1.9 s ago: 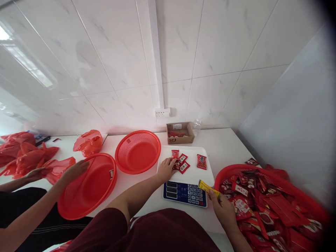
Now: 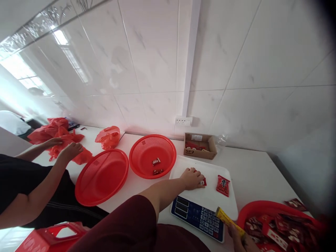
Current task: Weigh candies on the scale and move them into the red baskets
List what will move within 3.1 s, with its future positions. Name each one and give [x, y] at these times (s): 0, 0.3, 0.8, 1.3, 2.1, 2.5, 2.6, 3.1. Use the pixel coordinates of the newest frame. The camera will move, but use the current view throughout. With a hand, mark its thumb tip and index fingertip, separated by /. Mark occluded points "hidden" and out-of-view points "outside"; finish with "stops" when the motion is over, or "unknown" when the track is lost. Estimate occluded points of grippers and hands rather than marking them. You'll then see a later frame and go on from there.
yellow wrapped candy: hidden hidden [227, 221] [211, 226] [193, 179] stops
bunch of red and white candy packets: [200, 181] [182, 164] [159, 167] [164, 169] stops
left hand: [205, 187]/[203, 179] [185, 165]/[183, 163] [162, 169]/[160, 172] [215, 233]/[215, 228] [196, 205]/[195, 190] [195, 204]/[195, 202] [197, 206]/[196, 203] [199, 212]/[198, 209]

